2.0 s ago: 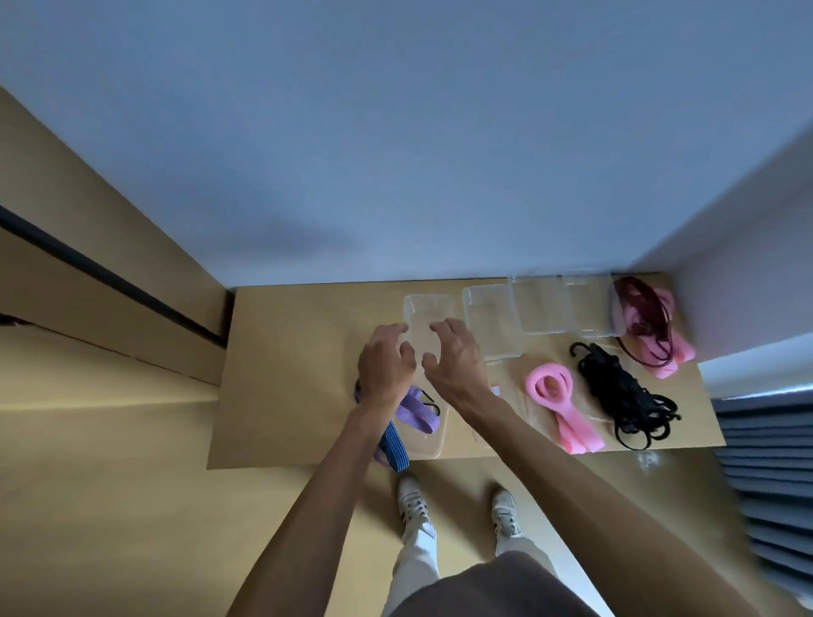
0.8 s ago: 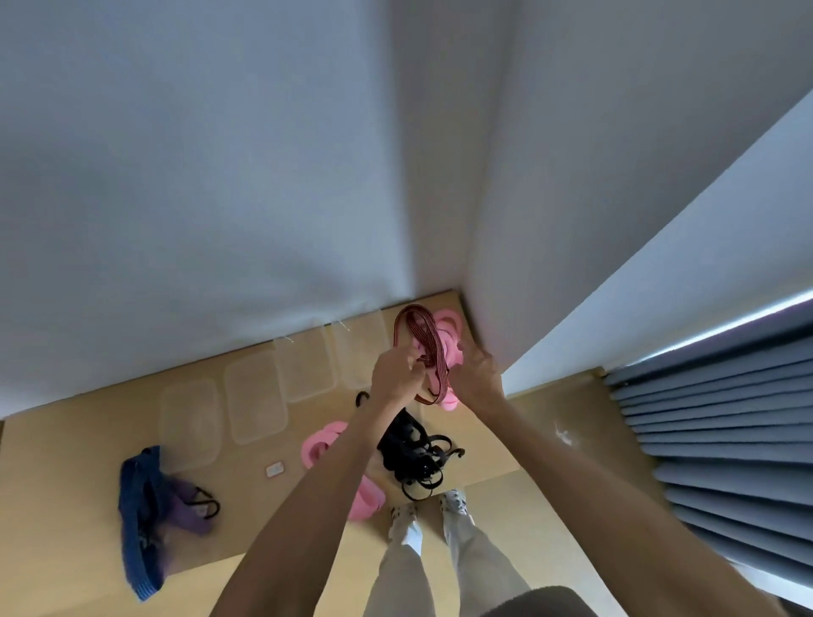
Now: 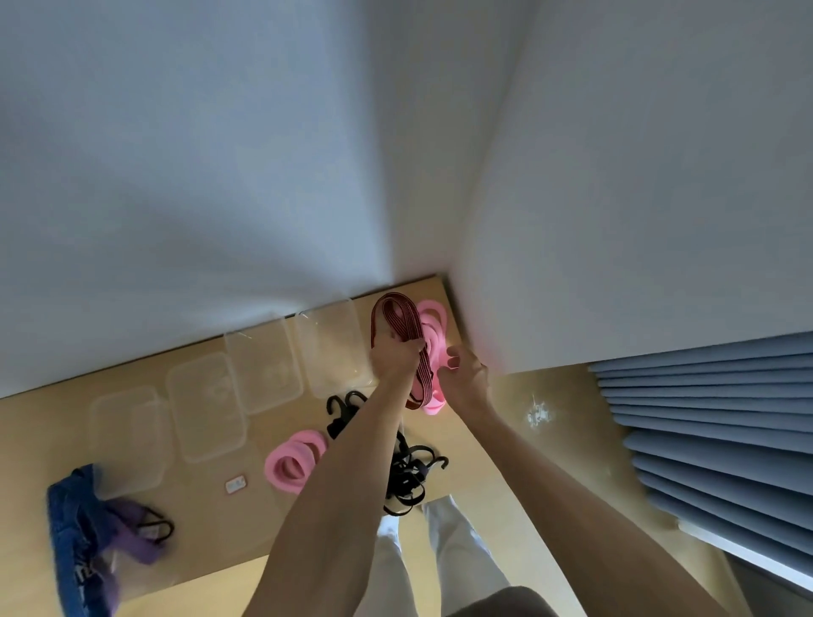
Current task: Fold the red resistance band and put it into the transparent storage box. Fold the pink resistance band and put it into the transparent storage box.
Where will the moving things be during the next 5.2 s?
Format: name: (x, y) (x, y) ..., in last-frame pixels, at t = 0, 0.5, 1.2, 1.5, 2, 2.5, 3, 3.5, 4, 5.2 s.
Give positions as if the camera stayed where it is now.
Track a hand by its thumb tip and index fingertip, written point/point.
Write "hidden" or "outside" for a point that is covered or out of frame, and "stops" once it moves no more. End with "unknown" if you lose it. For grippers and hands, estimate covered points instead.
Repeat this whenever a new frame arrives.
red striped elastic band: (403, 338) (402, 331) (408, 318) (402, 310) (341, 328) (266, 396) (69, 522) (56, 540) stops
left hand: (423, 343)/(404, 333) (426, 323)/(401, 315) (426, 332)/(415, 326) (430, 322)/(424, 301) (352, 304)/(345, 306) (220, 406)/(282, 393) (2, 548)/(18, 535) outside outside (385, 396)/(393, 383)
right hand: (450, 373)/(447, 354) (447, 367)/(445, 347) (464, 309)/(455, 303) (460, 255)/(426, 263) (341, 374)/(346, 360) (267, 434)/(262, 417) (23, 549)/(27, 556) outside outside/(3, 544) (441, 398)/(439, 373)

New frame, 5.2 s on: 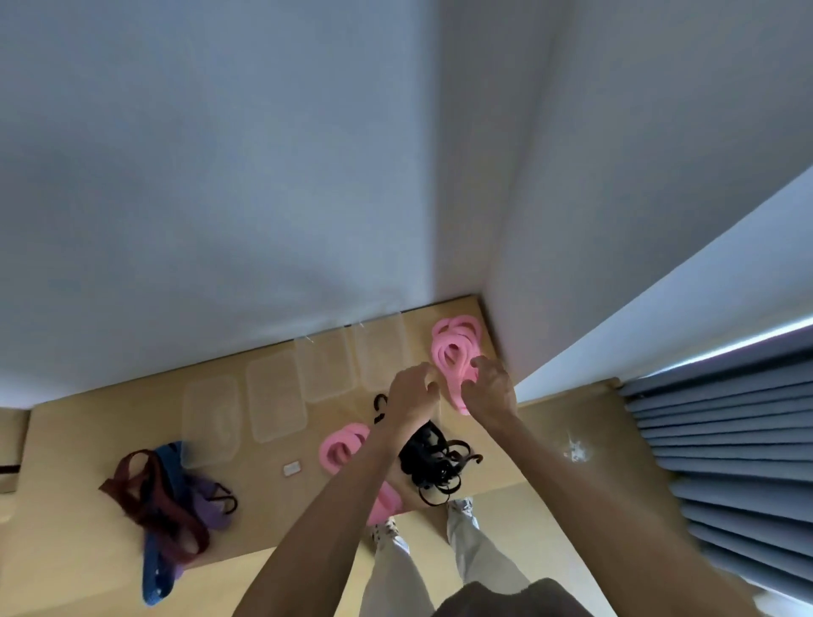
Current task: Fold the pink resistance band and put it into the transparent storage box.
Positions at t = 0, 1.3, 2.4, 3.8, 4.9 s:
pink resistance band: (455, 361) (458, 357) (455, 365) (309, 434) (281, 480)
left hand: (430, 383)/(435, 375) (453, 378)/(454, 375) (448, 365)/(455, 359) (277, 463)/(290, 453) (254, 478)/(256, 490)
right hand: (477, 387)/(475, 368) (474, 370)/(479, 379) (486, 362)/(476, 356) (296, 442)/(289, 446) (277, 531)/(284, 492)

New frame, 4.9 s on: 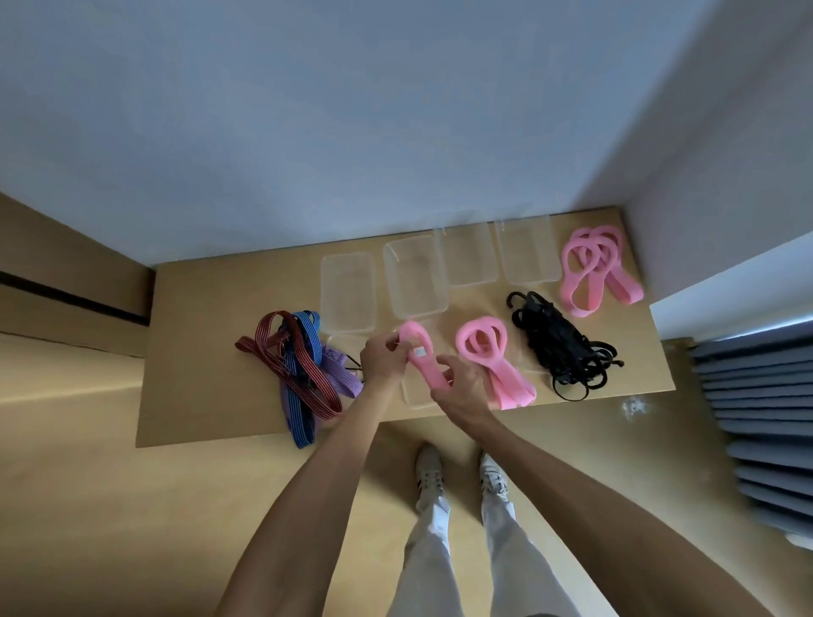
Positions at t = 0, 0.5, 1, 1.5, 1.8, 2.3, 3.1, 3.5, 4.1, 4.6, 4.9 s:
pink resistance band: (583, 274) (583, 274) (583, 274) (583, 274) (576, 281) (585, 287) (603, 213) (478, 278) (423, 354) (425, 365) (425, 365)
left hand: (410, 344)/(411, 356) (401, 331)/(405, 332) (477, 289)/(484, 276) (587, 273)/(590, 268) (596, 257)/(581, 246) (604, 244)/(606, 243) (624, 180)/(628, 180) (462, 242)/(465, 230) (399, 332)/(401, 335) (404, 329)/(409, 321) (486, 286)/(496, 266)
right hand: (439, 393)/(438, 362) (442, 359)/(438, 342) (528, 315)/(516, 298) (630, 289)/(619, 269) (629, 270)/(617, 254) (608, 258)/(614, 258) (646, 191)/(633, 186) (489, 294)/(494, 272) (441, 364)/(439, 354) (448, 339)/(445, 330) (533, 306)/(523, 276)

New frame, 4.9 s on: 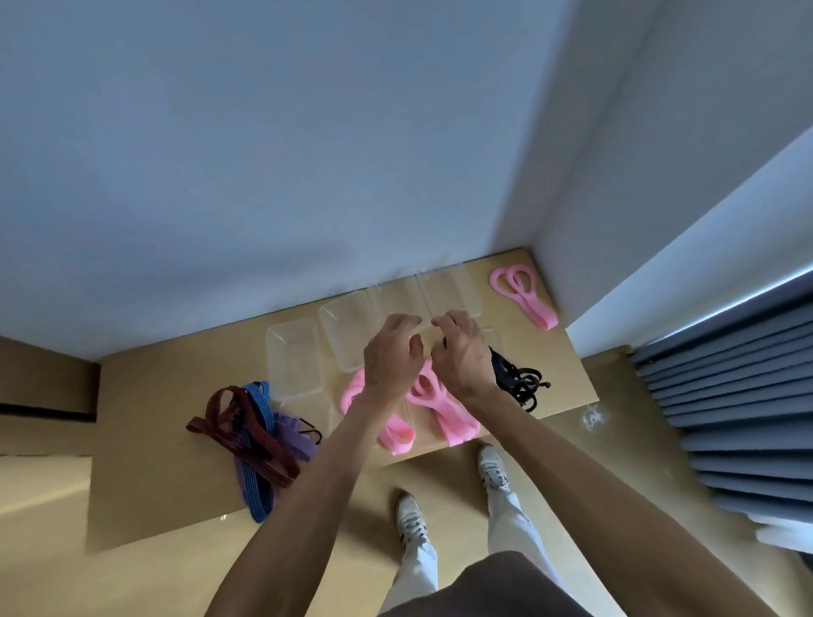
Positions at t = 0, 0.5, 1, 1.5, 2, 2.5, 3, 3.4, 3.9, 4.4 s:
pink resistance band: (525, 296) (525, 296) (522, 299) (520, 304) (511, 279) (467, 273) (363, 332) (365, 397) stops
left hand: (409, 338)/(416, 319) (520, 294)/(523, 280) (520, 307)/(526, 310) (527, 304)/(524, 303) (520, 264)/(523, 263) (454, 257)/(466, 261) (338, 322)/(342, 333) (345, 404)/(349, 398) (350, 399)/(352, 402) (344, 404)/(338, 394)
right hand: (451, 349)/(439, 324) (564, 310)/(550, 290) (557, 323)/(553, 310) (541, 313)/(537, 311) (536, 253)/(531, 250) (477, 236)/(475, 238) (360, 349)/(365, 351) (383, 425)/(380, 401) (384, 432)/(377, 415) (366, 424)/(383, 405)

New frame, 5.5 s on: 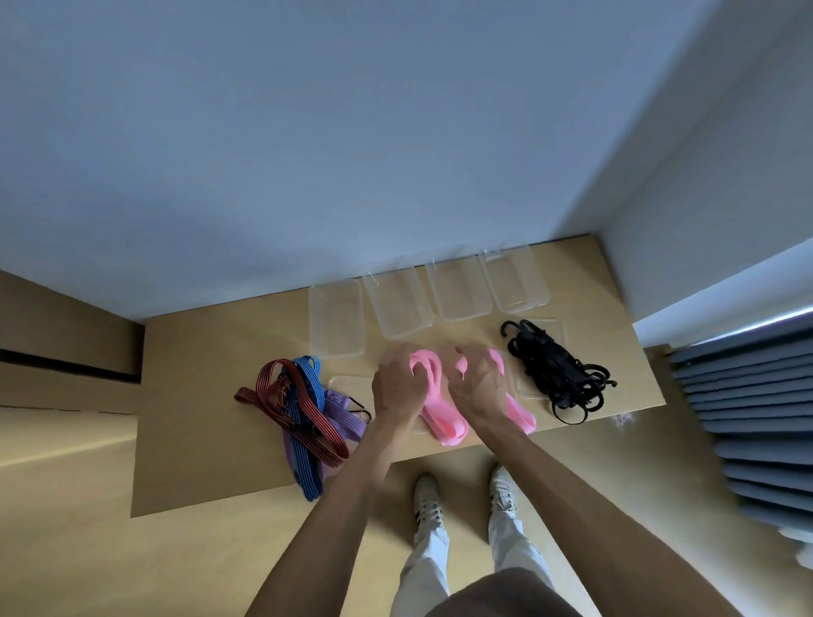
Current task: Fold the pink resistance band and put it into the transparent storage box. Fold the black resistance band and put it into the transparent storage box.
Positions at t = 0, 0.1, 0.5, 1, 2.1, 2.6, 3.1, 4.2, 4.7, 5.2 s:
black elastic band with hooks: (554, 369) (554, 369) (554, 369) (554, 369) (553, 372) (549, 375) (566, 351) (715, 257) (706, 228) (803, 235)
left hand: (414, 364)/(414, 347) (431, 356)/(431, 339) (520, 316)/(519, 297) (564, 335)/(562, 330) (550, 343)/(548, 344) (555, 335)/(549, 346) (585, 302)/(577, 312) (722, 176)/(727, 177) (656, 309)/(666, 299) (808, 32)/outside
right hand: (461, 370)/(458, 351) (478, 368)/(473, 344) (567, 328)/(559, 303) (624, 321)/(602, 304) (589, 345)/(569, 330) (571, 376)/(565, 347) (585, 344)/(584, 314) (800, 114)/(792, 127) outside outside

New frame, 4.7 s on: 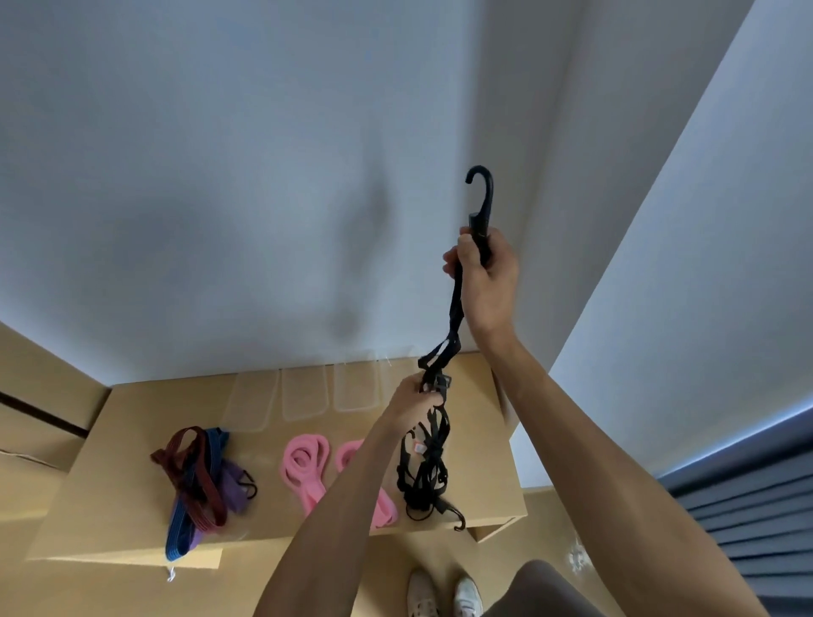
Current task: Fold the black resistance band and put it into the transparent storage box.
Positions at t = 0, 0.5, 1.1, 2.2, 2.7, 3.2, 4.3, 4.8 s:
black elastic band with hooks: (447, 343) (469, 350) (478, 311) (457, 326) (398, 312) (327, 307) (369, 274) (363, 259)
left hand: (439, 405)/(442, 397) (416, 238)/(411, 211) (380, 234)/(374, 173) (395, 287)/(389, 277) (355, 268)/(353, 254) (325, 290)/(337, 292) (349, 282)/(360, 274) (342, 246)/(334, 246)
right hand: (467, 241)/(457, 242) (424, 252)/(429, 281) (426, 249)/(434, 268) (427, 277)/(429, 285) (387, 257)/(382, 262) (336, 335)/(335, 328) (364, 257)/(347, 250) (355, 256)/(356, 262)

